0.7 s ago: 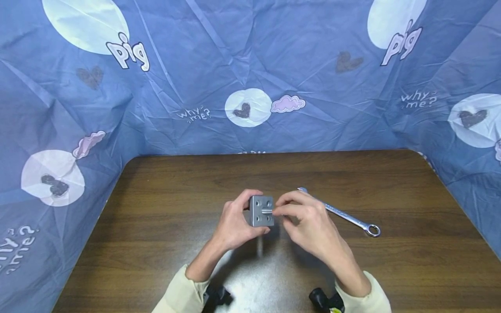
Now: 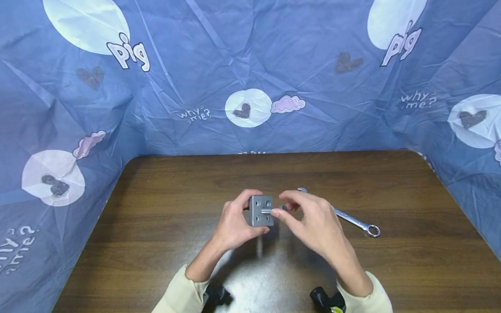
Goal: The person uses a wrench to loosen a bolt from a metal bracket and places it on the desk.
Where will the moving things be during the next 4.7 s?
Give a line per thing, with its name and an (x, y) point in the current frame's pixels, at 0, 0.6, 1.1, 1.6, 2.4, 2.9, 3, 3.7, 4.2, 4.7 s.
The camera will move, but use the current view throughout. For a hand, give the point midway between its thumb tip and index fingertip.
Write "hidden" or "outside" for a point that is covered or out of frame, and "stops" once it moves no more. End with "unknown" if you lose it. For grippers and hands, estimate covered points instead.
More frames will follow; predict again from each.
right hand: (272, 204) (273, 209) (277, 213) (274, 205) (273, 210) (275, 212) (271, 210) (273, 207) (275, 209) (269, 208)

